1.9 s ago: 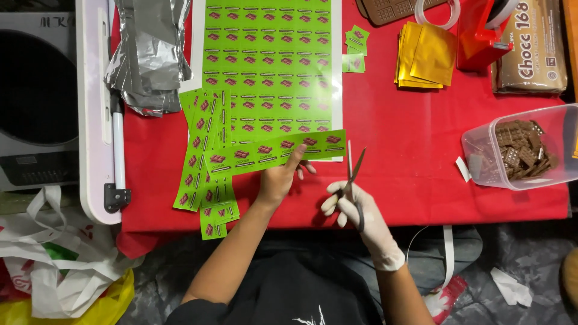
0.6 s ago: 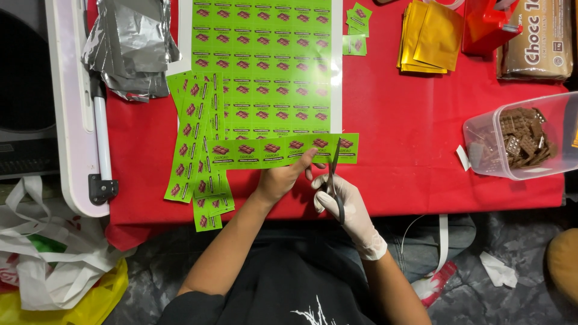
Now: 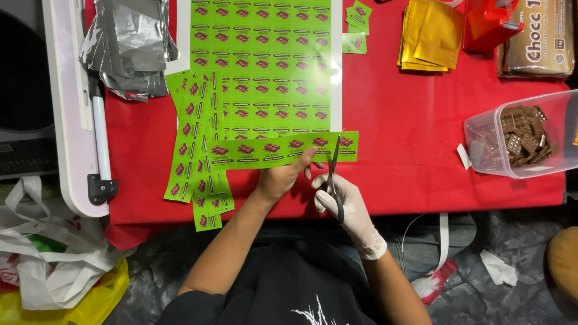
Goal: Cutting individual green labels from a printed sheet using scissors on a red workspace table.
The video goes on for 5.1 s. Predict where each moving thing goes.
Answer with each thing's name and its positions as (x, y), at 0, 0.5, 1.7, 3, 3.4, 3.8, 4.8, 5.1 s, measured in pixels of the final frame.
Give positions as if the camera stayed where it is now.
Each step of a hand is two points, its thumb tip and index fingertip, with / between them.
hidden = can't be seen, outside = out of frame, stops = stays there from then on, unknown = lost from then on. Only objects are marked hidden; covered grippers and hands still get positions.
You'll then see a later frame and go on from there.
black-handled scissors: (331, 179) (331, 178) (333, 173) (332, 169) (356, 157) (363, 156) (326, 181) (325, 180)
left hand: (316, 153)/(314, 165) (315, 154)/(314, 161) (319, 157)/(317, 166) (318, 157)/(311, 167) (319, 162)/(317, 169) (305, 152)/(306, 171) (311, 155)/(312, 169) (309, 155)/(308, 171)
right hand: (316, 193)/(313, 186) (315, 193)/(314, 187) (317, 190)/(316, 187) (315, 185)/(315, 183) (329, 165)/(334, 151) (339, 160)/(342, 150) (310, 195)/(308, 188) (309, 194)/(307, 189)

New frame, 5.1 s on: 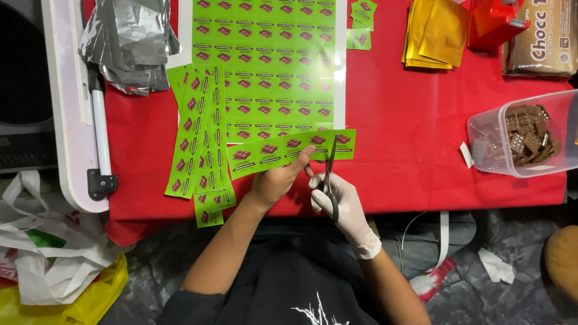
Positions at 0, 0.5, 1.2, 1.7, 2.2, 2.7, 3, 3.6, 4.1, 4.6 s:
black-handled scissors: (328, 177) (329, 175) (327, 173) (331, 171) (330, 169) (350, 158) (367, 152) (331, 182) (376, 159) (335, 180)
green label strip: (293, 149) (293, 148) (293, 148) (295, 150) (294, 150) (286, 152) (307, 151) (283, 128) (314, 146) (303, 132)
left hand: (314, 152)/(313, 168) (317, 149)/(315, 169) (318, 146)/(315, 174) (317, 152)/(310, 182) (317, 151)/(309, 180) (314, 159)/(313, 178) (311, 158)/(320, 177) (293, 136)/(298, 147) (304, 155)/(309, 168) (291, 145)/(296, 146)
right hand: (312, 191)/(310, 186) (310, 191)/(310, 187) (308, 191)/(310, 188) (314, 185)/(314, 182) (313, 185)/(312, 183) (326, 168)/(327, 162) (344, 158)/(345, 156) (316, 195)/(309, 186) (353, 163)/(351, 154) (319, 193)/(311, 181)

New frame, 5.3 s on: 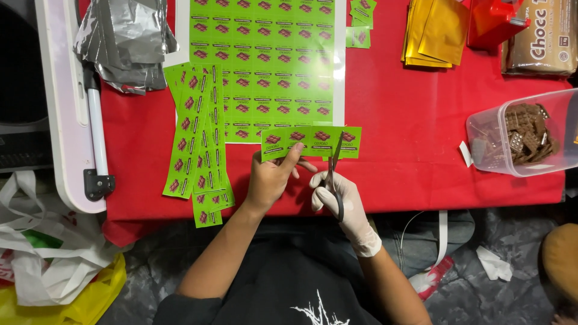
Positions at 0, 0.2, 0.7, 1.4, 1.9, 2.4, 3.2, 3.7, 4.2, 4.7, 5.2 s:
black-handled scissors: (331, 175) (331, 175) (330, 176) (330, 174) (331, 175) (329, 174) (330, 172) (333, 170) (334, 167) (334, 164) (357, 151)
green label strip: (311, 142) (311, 143) (310, 142) (310, 142) (311, 142) (310, 142) (310, 141) (313, 142) (313, 143) (311, 143) (308, 153)
left hand: (299, 150)/(303, 159) (300, 149)/(304, 159) (299, 149)/(303, 159) (304, 146)/(306, 159) (303, 146)/(305, 162) (301, 147)/(304, 159) (300, 148)/(303, 161) (302, 148)/(305, 160) (306, 148)/(305, 163) (304, 150)/(305, 161) (311, 157)/(313, 171)
right hand: (316, 189)/(311, 185) (316, 188)/(311, 186) (315, 188)/(310, 186) (315, 187)/(310, 185) (315, 187)/(310, 185) (312, 187)/(308, 189) (311, 187)/(313, 191) (314, 183)/(314, 188) (315, 180)/(316, 185) (315, 177)/(315, 180) (334, 160)/(334, 159)

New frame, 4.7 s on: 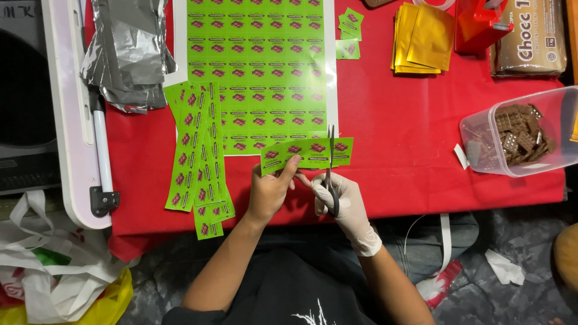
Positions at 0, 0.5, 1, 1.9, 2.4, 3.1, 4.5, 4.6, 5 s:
black-handled scissors: (330, 172) (351, 158) (369, 156) (328, 183) (328, 184) (326, 183) (327, 178) (328, 177) (356, 158)
green label strip: (306, 153) (303, 162) (318, 155) (315, 152) (314, 153) (314, 152) (303, 154) (303, 153) (310, 164)
left hand: (300, 159)/(302, 170) (306, 166)/(309, 179) (306, 164)/(312, 170) (311, 160)/(312, 170) (311, 160)/(313, 171) (309, 160)/(310, 170) (310, 161)/(310, 172) (308, 163)/(309, 172) (314, 169)/(318, 169)
right hand: (312, 185)/(312, 188) (329, 168)/(330, 167) (347, 165)/(347, 163) (312, 198)/(309, 194) (312, 199)/(309, 195) (310, 199)/(308, 198) (307, 195)/(310, 195) (310, 194)/(312, 195) (332, 169)/(334, 168)

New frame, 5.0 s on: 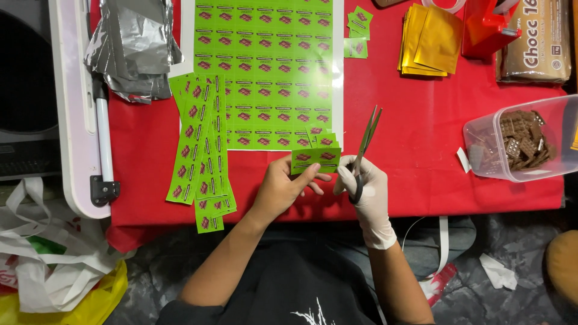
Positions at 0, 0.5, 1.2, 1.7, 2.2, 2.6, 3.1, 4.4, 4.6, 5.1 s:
black-handled scissors: (360, 157) (351, 175) (323, 188) (325, 187) (325, 187) (324, 187) (324, 186) (327, 181) stops
green label strip: (315, 161) (310, 146) (323, 154) (325, 155) (326, 155) (325, 155) (325, 154) (328, 160) stops
left hand: (319, 166)/(322, 167) (304, 155)/(303, 160) (314, 161)/(312, 162) (318, 161)/(315, 163) (317, 159)/(314, 165) (317, 161)/(314, 167) (319, 160)/(315, 167) (320, 166)/(317, 171) stops
right hand: (337, 166)/(338, 166) (335, 187)/(327, 178) (306, 203)/(304, 197) (308, 200)/(306, 195) (307, 199)/(305, 195) (306, 199)/(304, 196) (304, 200)/(305, 201) (311, 198)/(309, 199) (312, 196)/(309, 199) (309, 194)/(308, 196)

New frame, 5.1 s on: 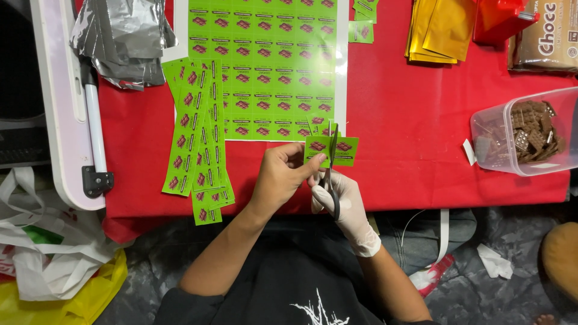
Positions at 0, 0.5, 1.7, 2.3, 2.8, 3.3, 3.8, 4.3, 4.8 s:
black-handled scissors: (330, 171) (329, 171) (329, 167) (363, 155) (369, 158) (362, 161) (331, 185) stops
green label strip: (331, 151) (330, 152) (316, 150) (327, 163) (325, 167) (318, 155) stops
left hand: (324, 157)/(319, 165) (325, 159)/(318, 169) (321, 155)/(317, 162) (321, 160)/(322, 160) (311, 154)/(315, 171) (323, 164)/(317, 168) stops
right hand: (310, 187)/(308, 189) (310, 186)/(310, 191) (311, 184)/(311, 183) (333, 172)/(344, 152) (336, 169)/(349, 152) (338, 174)/(340, 161) (314, 206)/(310, 194) stops

